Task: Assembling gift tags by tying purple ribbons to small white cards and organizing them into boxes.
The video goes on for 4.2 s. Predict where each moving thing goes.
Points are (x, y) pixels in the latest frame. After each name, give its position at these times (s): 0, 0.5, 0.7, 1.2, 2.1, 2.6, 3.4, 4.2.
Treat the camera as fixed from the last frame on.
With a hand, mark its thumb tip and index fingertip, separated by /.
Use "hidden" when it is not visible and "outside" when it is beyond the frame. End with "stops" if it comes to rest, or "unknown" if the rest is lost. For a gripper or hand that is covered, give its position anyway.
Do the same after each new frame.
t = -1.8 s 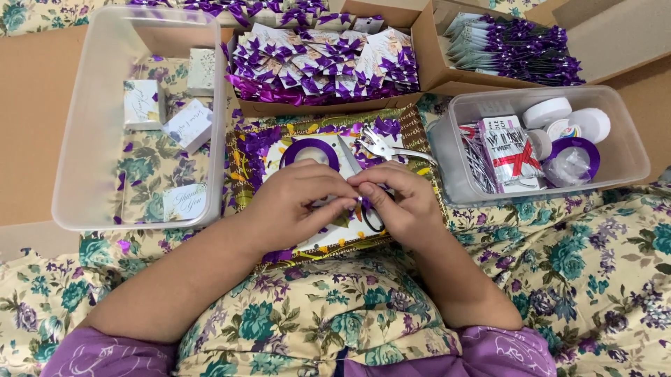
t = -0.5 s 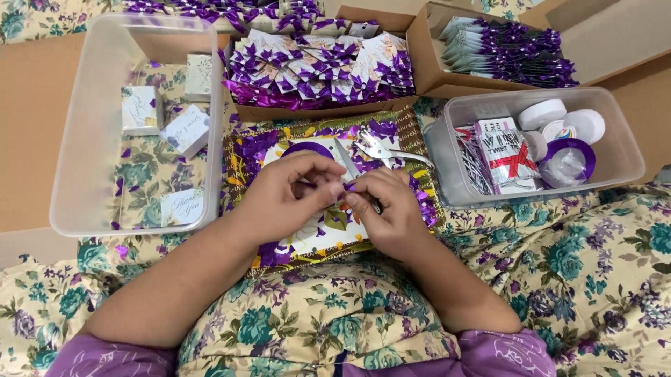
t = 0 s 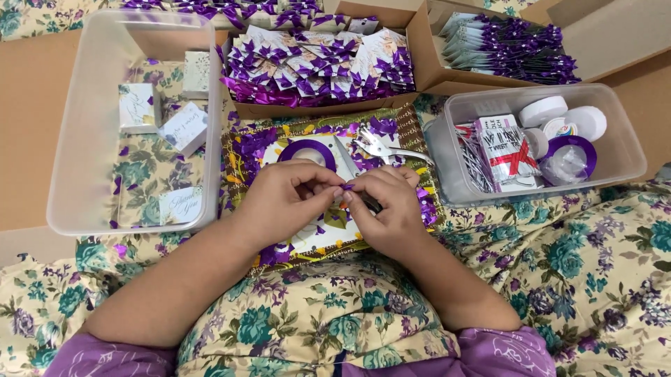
left hand: (332, 196)/(336, 189) (333, 193)/(337, 188) (331, 194)/(335, 189) (337, 192)/(338, 187) (339, 200)/(340, 194) (337, 199)/(341, 194) (338, 197)/(346, 185) (304, 192)/(314, 160)
right hand: (345, 188)/(347, 196) (345, 192)/(342, 204) (343, 194)/(340, 207) (343, 193)/(344, 209) (343, 201)/(348, 221) (342, 202)/(349, 222) (353, 190)/(359, 221) (344, 198)/(352, 210)

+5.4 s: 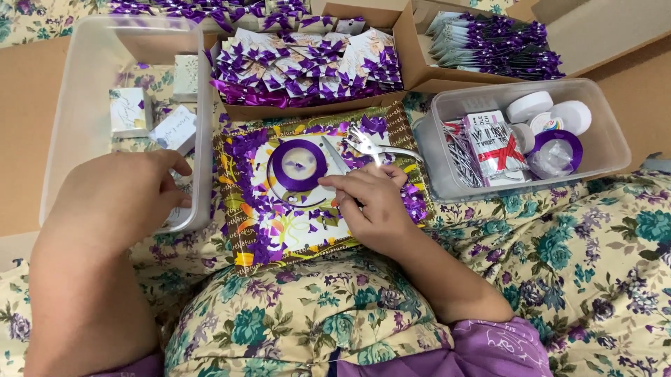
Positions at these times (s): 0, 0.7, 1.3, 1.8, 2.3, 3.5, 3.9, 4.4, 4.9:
small white gift card: (179, 216) (290, 181) (326, 167) (314, 158) (318, 162) (318, 167) (317, 167) (318, 168) (308, 156)
metal hole punch: (376, 148) (376, 148) (376, 148) (373, 148) (370, 158) (359, 173) (358, 173) (357, 174) (351, 159)
left hand: (174, 195)/(180, 176) (280, 173)/(289, 159) (330, 182)/(325, 131) (315, 168)/(317, 154) (316, 170)/(324, 153) (319, 174)/(330, 158) (321, 175)/(330, 159) (319, 177)/(329, 161) (318, 161)/(317, 151)
right hand: (343, 195)/(320, 187) (345, 207)/(326, 202) (354, 178)/(353, 170) (372, 172)/(384, 137) (379, 175)/(373, 153) (360, 175)/(366, 170) (360, 175)/(367, 171) (360, 178)/(368, 172) (367, 174)/(361, 143)

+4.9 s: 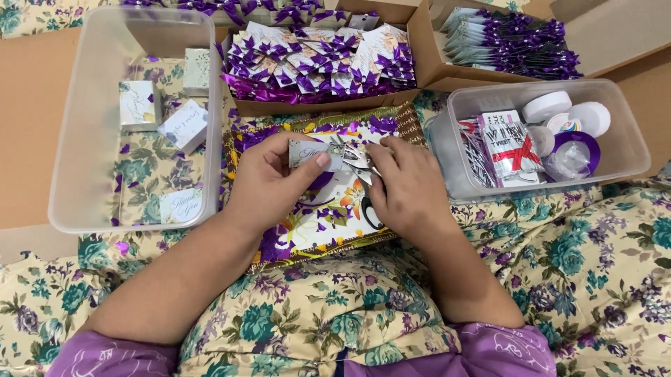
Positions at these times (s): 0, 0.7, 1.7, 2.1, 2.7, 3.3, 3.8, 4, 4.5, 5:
small purple ribbon piece: hidden hidden (369, 166) (364, 167) (358, 168) (355, 168) (353, 175) (351, 179) (350, 175) (356, 175)
small white gift card: (316, 156) (318, 161) (333, 179) (336, 183) (338, 181) (337, 179) (338, 185) (334, 188) (334, 188) (334, 183)
left hand: (325, 161)/(324, 151) (326, 164)/(328, 156) (338, 188)/(339, 169) (341, 194)/(341, 173) (340, 193)/(341, 171) (338, 187)/(339, 167) (345, 196)/(344, 174) (340, 191)/(341, 176) (341, 186)/(343, 176) (341, 177)/(343, 172)
right hand: (374, 175)/(369, 144) (332, 226)/(330, 220) (374, 175)/(381, 165) (365, 175)/(377, 167) (368, 168)/(367, 163) (371, 169)/(367, 156) (361, 176)/(360, 165) (359, 180)/(358, 170) (359, 182)/(356, 174) (376, 174)/(363, 156)

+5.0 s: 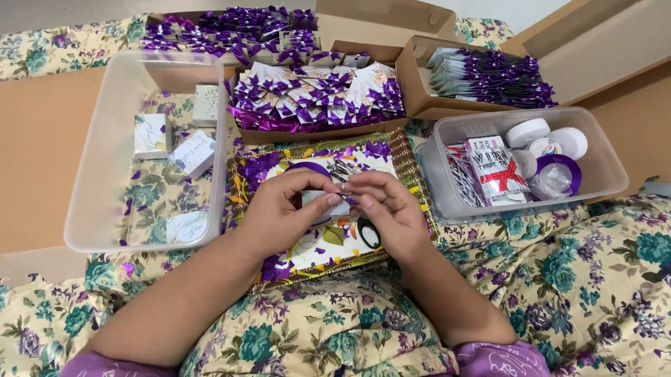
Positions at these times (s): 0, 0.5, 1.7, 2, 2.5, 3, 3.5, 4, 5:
right hand: (366, 196)/(355, 179) (349, 208)/(346, 202) (345, 202)/(343, 191) (347, 208)/(346, 193) (348, 206)/(344, 200) (351, 204)/(343, 201) (345, 208)/(342, 203) (358, 200)/(348, 194) (349, 203)/(351, 200)

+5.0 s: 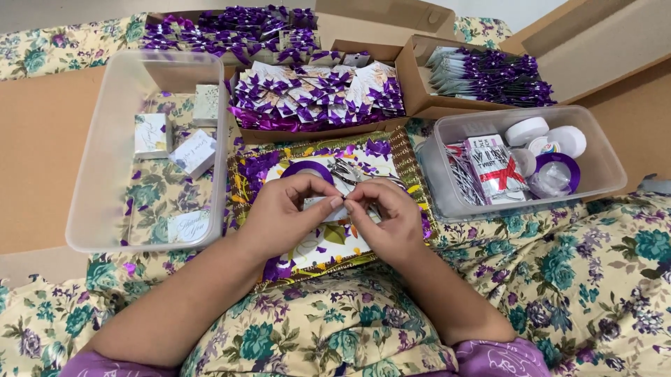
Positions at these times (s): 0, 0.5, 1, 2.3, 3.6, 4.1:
left hand: (335, 204)/(337, 199) (341, 217)/(344, 203) (336, 210)/(338, 173) (340, 209)/(341, 186) (342, 220)/(344, 204) (338, 216)/(338, 205)
right hand: (349, 203)/(352, 199) (351, 202)/(355, 201) (367, 197)/(356, 190) (351, 203)/(355, 197) (357, 203)/(352, 212) (350, 205)/(345, 211)

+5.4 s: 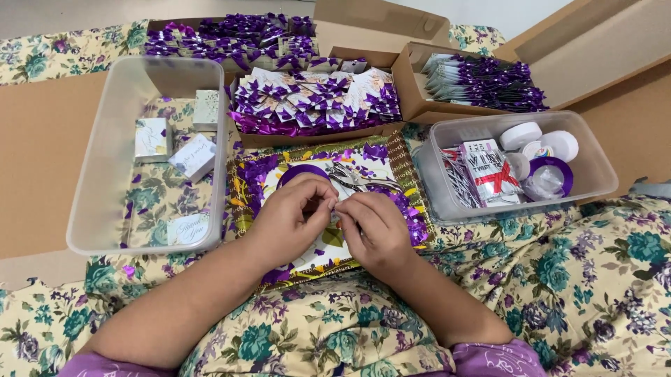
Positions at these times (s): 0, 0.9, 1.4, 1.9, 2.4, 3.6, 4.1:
small purple ribbon piece: (334, 209) (343, 201) (343, 203) (352, 203) (512, 68) hidden hidden
small white gift card: hidden (323, 211) (327, 209) (333, 205) (486, 70) (460, 71) (455, 71)
left hand: (331, 205)/(333, 210) (330, 207)/(336, 201) (343, 213)/(341, 179) (338, 211)/(333, 203) (334, 207)/(336, 205) stops
right hand: (339, 205)/(337, 202) (362, 199)/(351, 197) (352, 204)/(347, 203) (359, 201)/(355, 196) (528, 64)/(525, 57) (481, 68)/(478, 60) (475, 75)/(472, 66)

